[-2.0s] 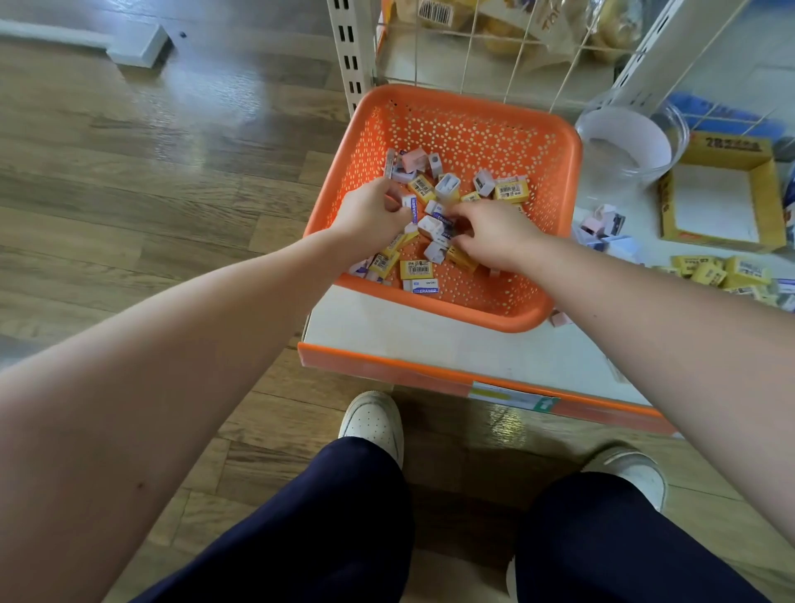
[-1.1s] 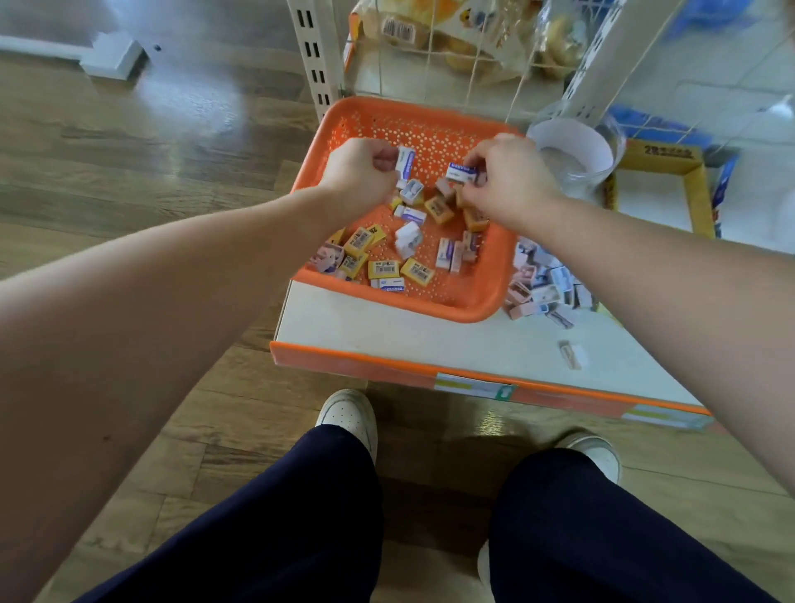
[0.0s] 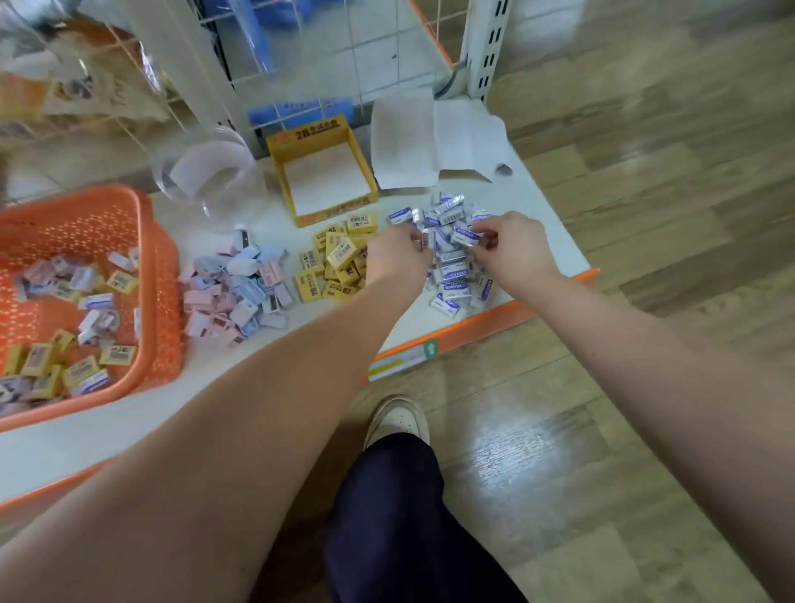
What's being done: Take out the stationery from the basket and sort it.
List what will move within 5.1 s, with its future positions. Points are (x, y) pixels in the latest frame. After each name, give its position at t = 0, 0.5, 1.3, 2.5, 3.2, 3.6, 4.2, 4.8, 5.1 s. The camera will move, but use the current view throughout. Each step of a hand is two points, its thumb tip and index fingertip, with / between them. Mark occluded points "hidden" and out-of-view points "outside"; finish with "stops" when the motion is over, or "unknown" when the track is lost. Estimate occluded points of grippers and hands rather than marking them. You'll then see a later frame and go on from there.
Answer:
white and blue eraser: (466, 236) (419, 220) hidden hidden hidden hidden hidden hidden hidden
pink pencil sharpener: (40, 271) (40, 271) (40, 271) (34, 284) (170, 263) (207, 276) hidden hidden hidden
pale blue pencil sharpener: (84, 277) (84, 277) (84, 277) (92, 278) (222, 236) (229, 246) hidden hidden hidden
left hand: (421, 249)/(420, 235) (320, 225)/(314, 200) outside/(13, 335) (46, 291)/(19, 271) (178, 283)/(166, 247) (213, 285)/(201, 253) (55, 282)/(38, 252) (56, 341)/(47, 303) (99, 328)/(78, 321)
right hand: (474, 244)/(473, 225) (413, 228)/(401, 199) (76, 323)/(72, 299) (86, 291)/(77, 265) (233, 241)/(207, 219) (226, 261)/(221, 227) (155, 228)/(145, 219) (98, 286)/(76, 271) (108, 321)/(75, 299)

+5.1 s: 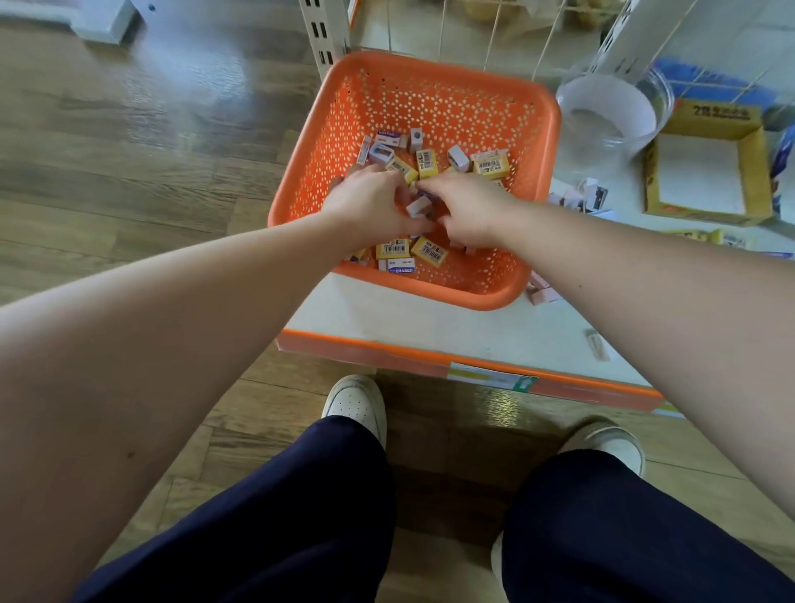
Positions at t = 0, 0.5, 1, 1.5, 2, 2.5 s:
pale blue pencil sharpener: (416, 223) (412, 217) (395, 187) (405, 185) (538, 121) (588, 210)
whitish pencil sharpener: (419, 206) (419, 206) (420, 212) (420, 208) (622, 149) (616, 218)
left hand: (435, 219)/(406, 200) (405, 215)/(405, 193) (394, 184)/(394, 168) (404, 181)/(405, 172) (528, 111)/(527, 107) (599, 201)/(597, 191)
right hand: (441, 216)/(416, 178) (435, 227)/(412, 188) (434, 228)/(406, 182) (444, 225)/(426, 222) (618, 148)/(607, 129) (630, 202)/(620, 193)

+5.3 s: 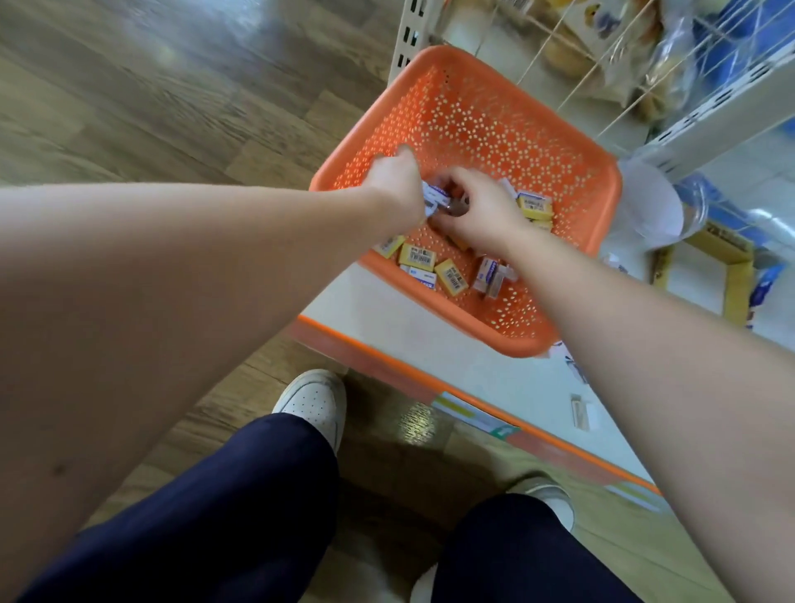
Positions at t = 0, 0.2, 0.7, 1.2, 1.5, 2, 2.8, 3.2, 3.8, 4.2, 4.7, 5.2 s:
light blue pencil sharpener: (429, 201) (428, 208) (437, 214) (545, 161) (693, 278) (641, 285) hidden hidden hidden hidden hidden hidden
pale blue pencil sharpener: (455, 205) (462, 223) (446, 245) (588, 208) (685, 295) (661, 309) (632, 277) hidden hidden hidden hidden hidden
yellow eraser: (417, 257) (417, 257) (417, 257) (417, 257) (417, 257) (417, 257) (417, 257) (417, 257) (408, 244) (412, 247) (519, 137) (696, 302)
yellow eraser: hidden hidden (482, 272) (482, 272) (482, 272) (482, 272) (482, 272) (482, 272) (458, 249) (456, 258) (641, 218) (768, 343)
left hand: (408, 184)/(403, 160) (403, 189)/(422, 169) (426, 224)/(427, 196) (532, 177)/(532, 135) (644, 287)/(658, 251) (605, 276)/(626, 252) (610, 202)/(628, 184) (480, 178)/(488, 157) (402, 254)/(413, 229) (402, 254)/(413, 231) (517, 134)/(505, 107) (684, 298)/(682, 276)
right hand: (434, 218)/(432, 185) (440, 243)/(438, 203) (453, 247)/(451, 233) (600, 212)/(581, 197) (683, 305)/(673, 285) (659, 314)/(649, 298) (655, 281)/(636, 268) (586, 213)/(569, 203) (466, 250)/(447, 226) (461, 255)/(457, 233) (609, 224)/(618, 197) (736, 346)/(739, 310)

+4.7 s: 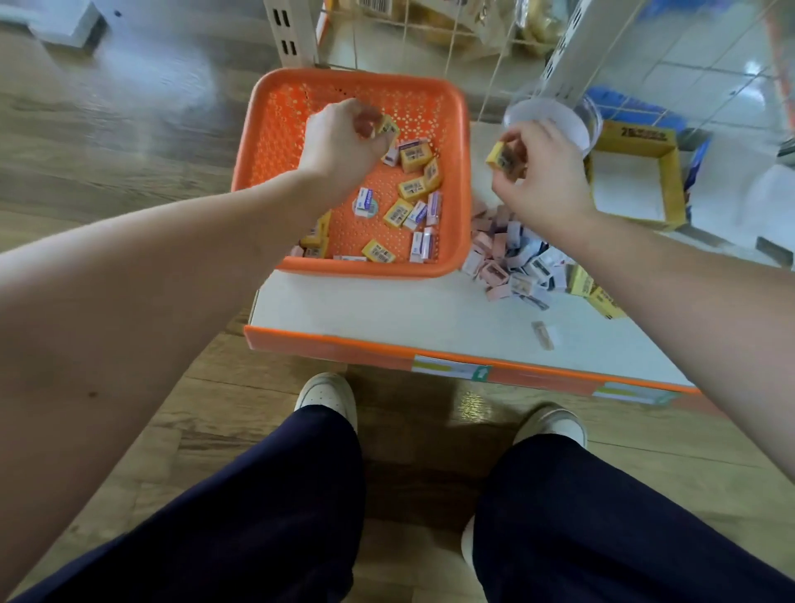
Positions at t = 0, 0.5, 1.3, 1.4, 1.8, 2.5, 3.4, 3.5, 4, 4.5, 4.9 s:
yellow eraser: (386, 128) (619, 213) hidden hidden hidden hidden hidden hidden hidden hidden hidden
yellow eraser: (502, 157) (666, 220) hidden hidden hidden hidden hidden hidden hidden hidden hidden
yellow eraser: (378, 252) (378, 252) (378, 252) (378, 252) (378, 252) (378, 252) (365, 241) (362, 224) (491, 123) (637, 251) (637, 254)
yellow eraser: (397, 213) (397, 213) (397, 213) (397, 213) (394, 213) (388, 215) (391, 210) (391, 191) (588, 173) (689, 261) (655, 246)
left hand: (388, 125)/(376, 105) (585, 207)/(582, 189) (582, 237)/(603, 225) (573, 221)/(601, 211) (450, 145)/(478, 131) (333, 223)/(339, 192) (369, 250)/(370, 231) (369, 232)/(364, 217) (492, 129)/(481, 116) (613, 248)/(609, 240) (616, 258)/(611, 242)
right hand: (497, 168)/(499, 142) (656, 232)/(650, 200) (676, 237)/(654, 215) (665, 228)/(643, 206) (537, 176)/(523, 154) (394, 208)/(379, 184) (398, 212)/(391, 197) (394, 198)/(386, 179) (581, 187)/(583, 160) (658, 266)/(673, 253) (638, 252)/(657, 244)

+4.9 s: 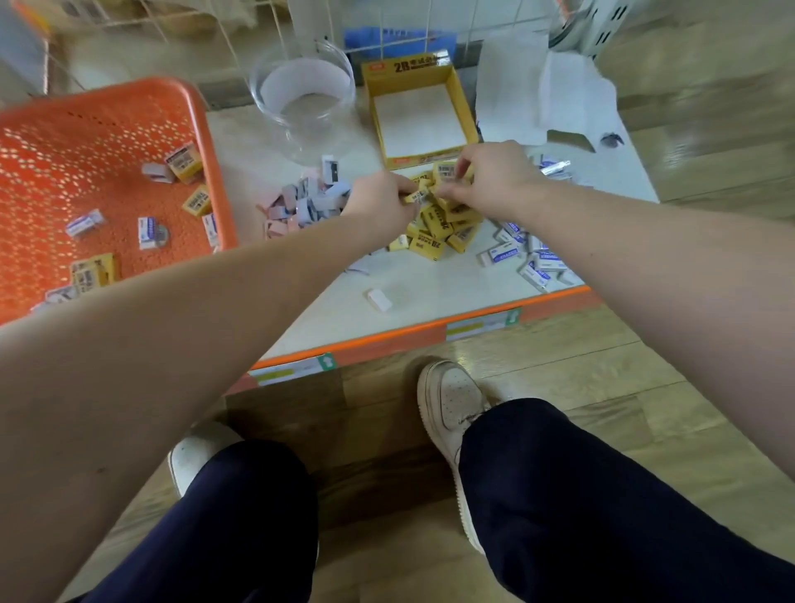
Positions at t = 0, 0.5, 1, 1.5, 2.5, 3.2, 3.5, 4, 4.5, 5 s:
yellow eraser: hidden (90, 273) (90, 273) (90, 273) (90, 273) (90, 273) (96, 276) (2, 206) (9, 209) (66, 214)
yellow eraser: hidden hidden hidden hidden hidden (103, 300) (103, 300) (103, 300) (131, 292) (154, 204)
small white eraser: (379, 300) (379, 300) (355, 246) hidden hidden hidden hidden hidden hidden hidden
left hand: (416, 199)/(415, 183) (390, 256)/(399, 231) (359, 248)/(362, 225) (359, 244)/(357, 204) (222, 118)/(211, 92) (78, 246)/(81, 216) (107, 295)/(108, 240) (26, 221)/outside (34, 224)/(8, 183) (87, 228)/(66, 182)
right hand: (432, 186)/(455, 171) (417, 179)/(423, 156) (418, 181)/(416, 161) (440, 220)/(425, 195) (361, 147)/(345, 142) (135, 214)/(115, 201) (131, 260)/(109, 233) (121, 279)/(103, 264) (144, 287)/(128, 279) (160, 211)/(166, 187)

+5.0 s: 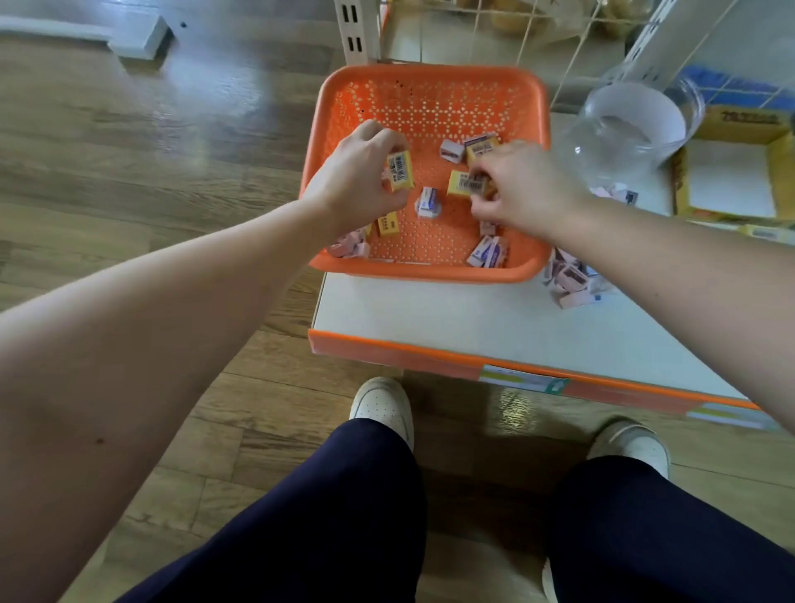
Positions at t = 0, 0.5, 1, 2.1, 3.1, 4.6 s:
yellow eraser: (399, 170) (645, 143) (722, 288) (732, 308) hidden hidden
yellow eraser: (466, 184) (676, 172) (759, 279) (745, 263) hidden hidden
yellow eraser: (388, 223) (388, 223) (388, 223) (388, 223) (386, 218) (693, 193)
white and blue eraser: hidden hidden (527, 224) (527, 224) hidden outside
left hand: (405, 187)/(402, 142) (645, 163)/(643, 108) (715, 305)/(733, 264) (721, 335)/(720, 293) (391, 230)/(393, 187) (687, 217)/(703, 161)
right hand: (470, 193)/(474, 171) (683, 186)/(683, 171) (768, 289)/(759, 263) (738, 245)/(745, 224) (466, 210)/(454, 190) outside

